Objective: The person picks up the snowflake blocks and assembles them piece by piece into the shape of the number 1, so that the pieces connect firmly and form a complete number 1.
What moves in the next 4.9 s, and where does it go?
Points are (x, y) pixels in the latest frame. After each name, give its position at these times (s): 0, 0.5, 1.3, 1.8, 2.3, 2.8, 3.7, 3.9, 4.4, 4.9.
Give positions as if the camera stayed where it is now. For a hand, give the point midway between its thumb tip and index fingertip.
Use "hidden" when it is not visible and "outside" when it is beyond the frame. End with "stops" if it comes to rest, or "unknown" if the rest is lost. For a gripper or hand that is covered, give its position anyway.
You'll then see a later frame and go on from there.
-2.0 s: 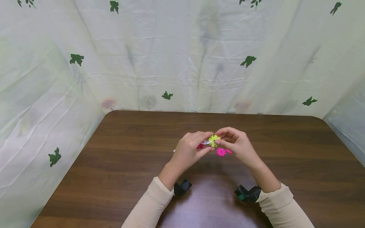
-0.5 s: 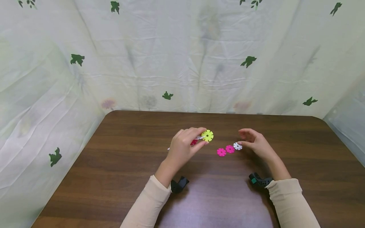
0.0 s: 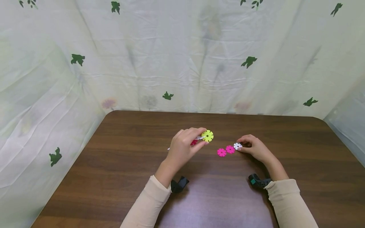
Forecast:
chain of joined snowflake blocks: (196, 141) (195, 141) (197, 143) (200, 145) (201, 146) (200, 145) (203, 144) (203, 145) (203, 146) (198, 142)
white snowflake block: (238, 146) (239, 142) (232, 135) (224, 138) (222, 140) (221, 139) (219, 140) (217, 142) (216, 143) (211, 138)
left hand: (202, 137) (202, 137) (204, 138) (206, 140) (208, 142) (207, 141) (209, 142) (209, 142) (209, 143) (204, 139)
right hand: (232, 145) (233, 140) (228, 135) (220, 140) (218, 142) (217, 142) (215, 140) (213, 140) (212, 141) (223, 135)

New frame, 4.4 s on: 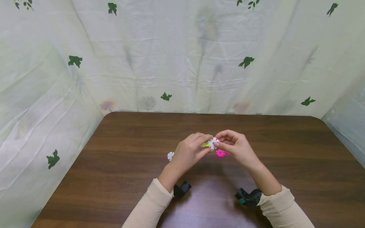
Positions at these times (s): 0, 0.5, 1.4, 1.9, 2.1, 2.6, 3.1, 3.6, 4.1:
chain of joined snowflake blocks: (201, 147) (196, 142) (195, 141) (195, 141) (195, 142) (195, 142) (198, 144) stops
white snowflake block: (213, 144) (208, 139) (206, 138) (206, 137) (206, 137) (207, 138) (210, 140) (212, 143) (212, 143)
pink snowflake block: (228, 153) (228, 153) (228, 153) (229, 149) (230, 147) (228, 140) (223, 140) (221, 141) (220, 143)
left hand: (207, 144) (202, 140) (200, 139) (200, 139) (200, 139) (201, 139) (203, 141) (206, 143) (206, 144)
right hand: (210, 142) (221, 135) (222, 147) (223, 147) (223, 145) (223, 139) (220, 140) (217, 142) (217, 143)

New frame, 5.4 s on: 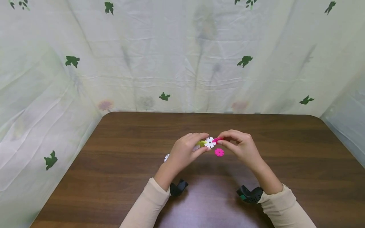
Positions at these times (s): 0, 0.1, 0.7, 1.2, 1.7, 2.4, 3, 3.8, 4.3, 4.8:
chain of joined snowflake blocks: (197, 146) (197, 145) (198, 148) (196, 149) (191, 144) (187, 143) (187, 143) (193, 146) (195, 148) (196, 148)
white snowflake block: (210, 142) (210, 142) (207, 144) (204, 145) (198, 140) (194, 137) (195, 138) (200, 142) (203, 143) (203, 144)
pink snowflake block: (217, 140) (217, 140) (214, 142) (211, 143) (205, 138) (201, 134) (202, 135) (207, 139) (210, 141) (211, 143)
pink snowflake block: (220, 153) (220, 153) (220, 153) (220, 153) (220, 153) (219, 152) (221, 149) (221, 138) (220, 139) (220, 141)
left hand: (204, 143) (204, 142) (207, 144) (206, 144) (199, 139) (195, 135) (196, 136) (201, 141) (204, 143) (205, 143)
right hand: (213, 143) (213, 142) (209, 141) (209, 141) (214, 141) (213, 152) (214, 146) (218, 139) (217, 139) (216, 142)

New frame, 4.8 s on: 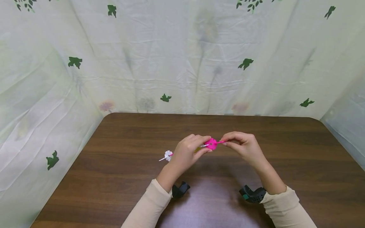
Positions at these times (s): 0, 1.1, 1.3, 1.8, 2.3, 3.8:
chain of joined snowflake blocks: (197, 149) (198, 149) (200, 150) (206, 146) (215, 154) (214, 168)
white snowflake block: (204, 146) (205, 144) (206, 145) (216, 142) (221, 143) (215, 152)
pink snowflake block: (212, 144) (211, 141) (213, 142) (222, 138) (225, 136) (213, 146)
pink snowflake block: (221, 142) (219, 138) (221, 139) (230, 133) (229, 127) (214, 140)
left hand: (206, 145) (206, 142) (208, 144) (207, 143) (209, 149) (207, 159)
right hand: (217, 144) (214, 138) (211, 142) (220, 135) (224, 129) (211, 146)

